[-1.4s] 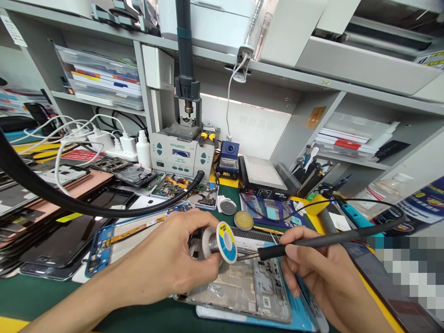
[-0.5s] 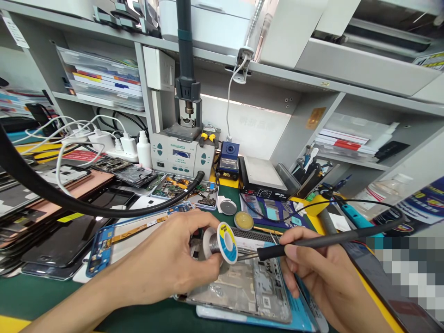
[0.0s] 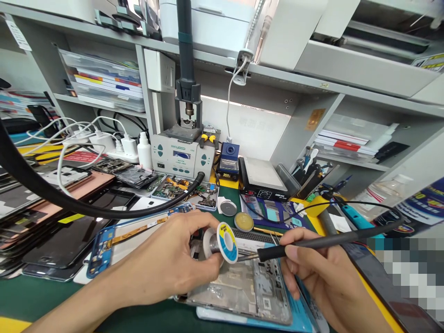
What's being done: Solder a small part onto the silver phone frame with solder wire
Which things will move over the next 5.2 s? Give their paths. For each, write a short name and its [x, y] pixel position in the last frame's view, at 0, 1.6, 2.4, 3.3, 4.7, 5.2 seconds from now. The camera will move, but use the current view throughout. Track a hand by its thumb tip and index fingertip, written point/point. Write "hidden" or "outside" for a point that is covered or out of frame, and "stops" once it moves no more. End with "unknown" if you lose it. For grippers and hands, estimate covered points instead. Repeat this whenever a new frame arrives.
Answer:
solder wire spool with yellow and blue label: [221, 244] hidden [215, 229] stops
black soldering iron: [312, 244] [299, 231] [297, 230] [297, 231] [299, 231] [301, 230]
right hand: [284, 240]/[281, 246] [272, 224]/[285, 245] [270, 222]/[284, 247] [270, 225]/[281, 251] [277, 219]/[285, 247] [271, 226]/[285, 246]

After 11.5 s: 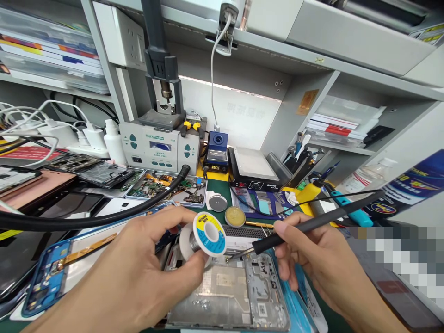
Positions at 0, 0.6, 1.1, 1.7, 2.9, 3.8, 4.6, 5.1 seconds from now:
solder wire spool with yellow and blue label: [203, 238] [203, 237] [203, 237] [203, 237] [198, 231] stops
black soldering iron: [302, 228] [301, 228] [301, 227] [301, 228] [313, 231] [312, 232] [319, 236] [321, 233]
left hand: [208, 244]/[216, 227] [206, 243]/[214, 228] [205, 244]/[212, 230] [206, 242]/[213, 226] [199, 236]/[203, 228] stops
right hand: [271, 221]/[281, 243] [269, 220]/[281, 244] [267, 223]/[280, 244] [267, 224]/[282, 244] [264, 238]/[276, 243] [266, 236]/[275, 241] [269, 240]/[277, 246] [267, 240]/[278, 245]

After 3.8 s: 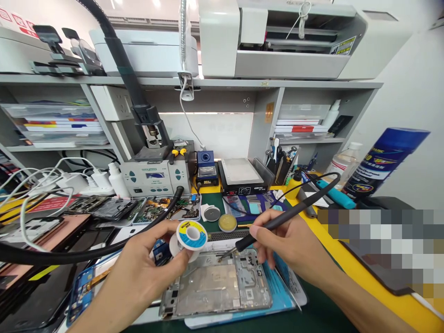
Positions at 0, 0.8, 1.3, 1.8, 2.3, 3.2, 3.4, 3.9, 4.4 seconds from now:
left hand: [190, 243]/[193, 234] [190, 245]/[193, 235] [189, 242]/[194, 236] [192, 243]/[194, 236] [192, 243]/[196, 237] [191, 245]/[197, 240] stops
right hand: [243, 232]/[253, 234] [245, 234]/[254, 239] [244, 235]/[255, 238] [244, 237]/[255, 239] [243, 236]/[254, 238] [245, 219]/[259, 231] [242, 224]/[258, 236] [242, 221]/[258, 237] [244, 214]/[257, 234]

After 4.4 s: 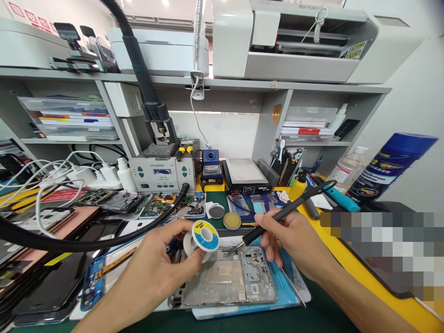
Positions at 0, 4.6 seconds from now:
solder wire spool with yellow and blue label: [202, 240] [219, 193]
black soldering iron: [277, 216] [301, 190]
left hand: [202, 242]/[205, 238] [300, 292]/[297, 296]
right hand: [251, 212]/[262, 232] [302, 177]/[292, 177]

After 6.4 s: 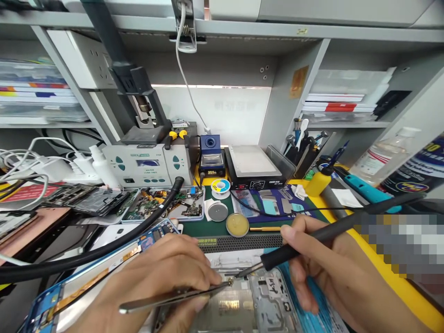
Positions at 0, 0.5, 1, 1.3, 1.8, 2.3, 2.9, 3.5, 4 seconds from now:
black soldering iron: [323, 236] [323, 243] [319, 247] [318, 248] [318, 250] [324, 245] [327, 242] [329, 242] [331, 243]
metal tweezers: [175, 297] [172, 301] [169, 304] [169, 310] [171, 313] [171, 319] [177, 305] [180, 287] [178, 285]
right hand: [282, 226]/[293, 255] [273, 236]/[293, 262] [264, 262]/[286, 264] [269, 266]/[284, 267] [266, 269]/[283, 267] [268, 261]/[286, 262] [268, 252]/[290, 256] stops

